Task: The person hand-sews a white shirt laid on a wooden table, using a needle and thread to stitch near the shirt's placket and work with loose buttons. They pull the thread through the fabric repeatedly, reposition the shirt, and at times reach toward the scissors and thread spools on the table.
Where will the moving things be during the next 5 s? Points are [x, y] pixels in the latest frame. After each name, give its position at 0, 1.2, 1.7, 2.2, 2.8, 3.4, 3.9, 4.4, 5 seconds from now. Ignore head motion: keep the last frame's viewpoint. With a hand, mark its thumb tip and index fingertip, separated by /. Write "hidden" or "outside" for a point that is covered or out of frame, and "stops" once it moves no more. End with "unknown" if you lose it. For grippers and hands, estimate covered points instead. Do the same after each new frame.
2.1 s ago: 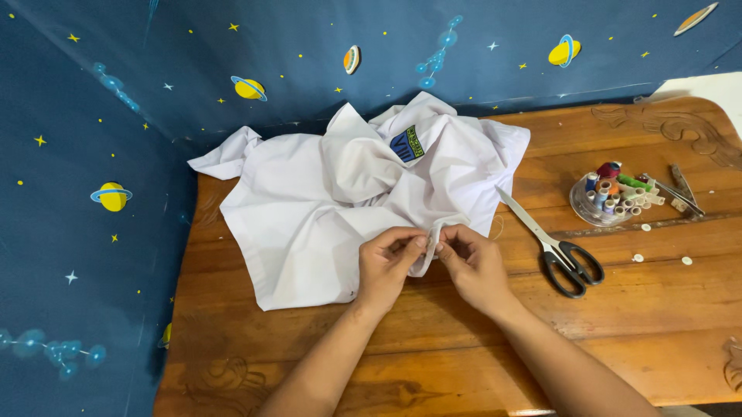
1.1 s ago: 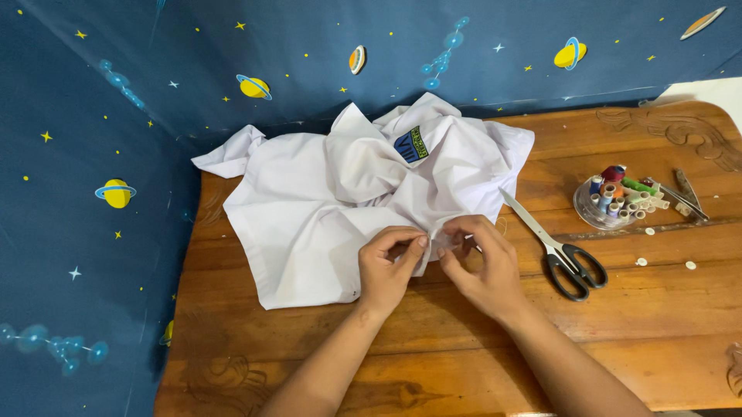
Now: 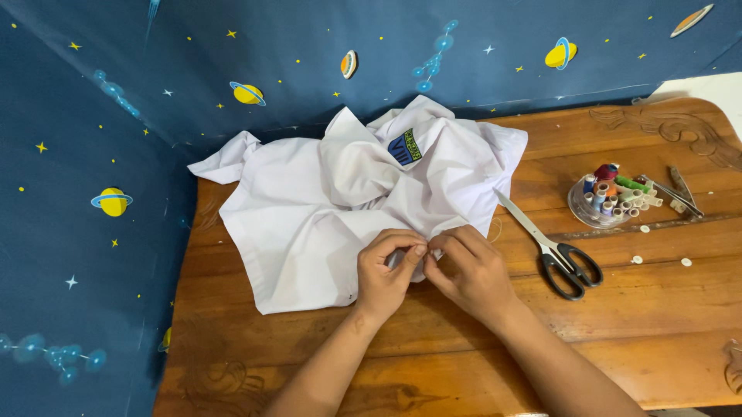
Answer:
left hand: [421, 246]/[420, 244] [424, 249]/[423, 244] [435, 256]/[433, 247] [442, 263]/[441, 249] [439, 259]/[432, 253] [437, 262]/[433, 252] [433, 255]/[430, 248] [440, 265]/[435, 256] [444, 264]/[438, 256]
right hand: [429, 256]/[435, 246] [432, 262]/[438, 250] [441, 260]/[439, 248] [447, 254]/[449, 246] [444, 256]/[446, 250] [445, 249]/[441, 241] [452, 259]/[447, 252] [444, 258]/[444, 252] [448, 251]/[452, 247]

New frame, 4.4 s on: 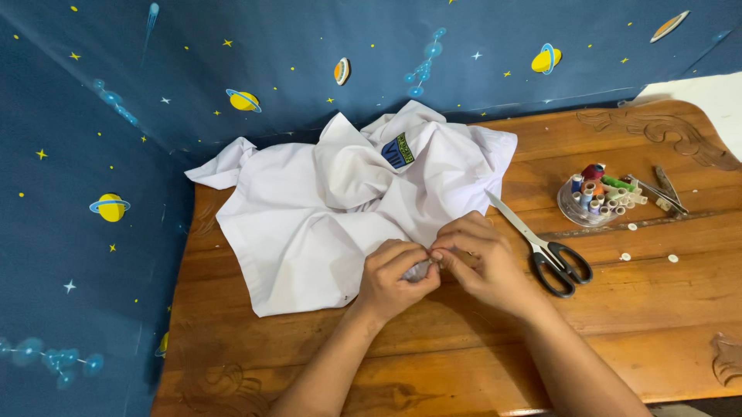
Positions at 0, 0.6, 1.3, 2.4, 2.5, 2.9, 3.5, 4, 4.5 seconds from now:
sewing needle with thread: [432, 251] [436, 252] hidden [450, 236] [460, 231] [501, 212] [514, 215] [518, 220] [508, 209]
left hand: [432, 264]/[427, 255] [436, 262]/[430, 255] [434, 259]/[432, 248] [444, 268]/[443, 265] [449, 274]/[448, 271] [450, 287]/[447, 281] [448, 291]/[440, 283] [448, 287]/[439, 281] [399, 281]/[418, 263]
right hand: [436, 256]/[435, 250] [439, 249]/[443, 245] [438, 250]/[440, 245] [454, 234]/[451, 234] [463, 229]/[461, 230] [510, 211]/[505, 211] [518, 218]/[517, 215] [525, 221]/[524, 219] [513, 214]/[520, 200]

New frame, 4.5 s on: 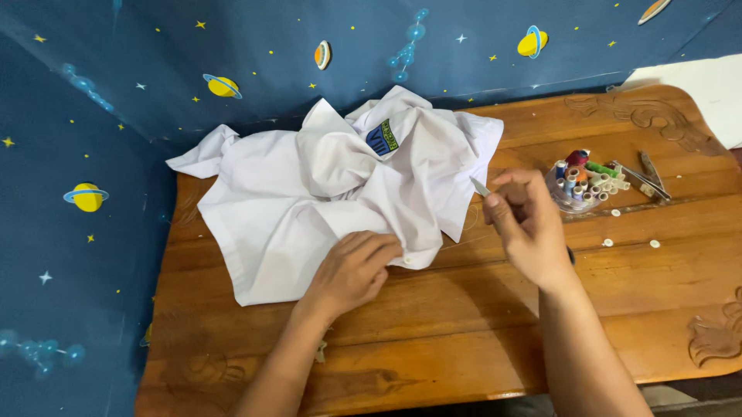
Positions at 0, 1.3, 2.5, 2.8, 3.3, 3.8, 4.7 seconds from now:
white shirt: [340, 195] [338, 198] [332, 206] [333, 198] [323, 197] [330, 197] [342, 196]
sewing needle with thread: [488, 195] [440, 216] [370, 235] [371, 221] [373, 198] [441, 212] [472, 211]
small white button: [408, 259] [408, 259] [408, 259] [408, 259] [408, 259] [408, 259] [393, 260]
left hand: [381, 268]/[398, 250] [394, 264]/[399, 254] [277, 267]/[277, 240] [283, 284]/[279, 245] [278, 267]/[280, 252] [321, 273]/[319, 243] [386, 263]/[386, 259]
right hand: [493, 200]/[500, 186] [444, 223]/[442, 216] [388, 254]/[375, 237] [367, 241]/[360, 209] [391, 216]/[374, 198] [458, 218]/[438, 214] [476, 215]/[478, 220]

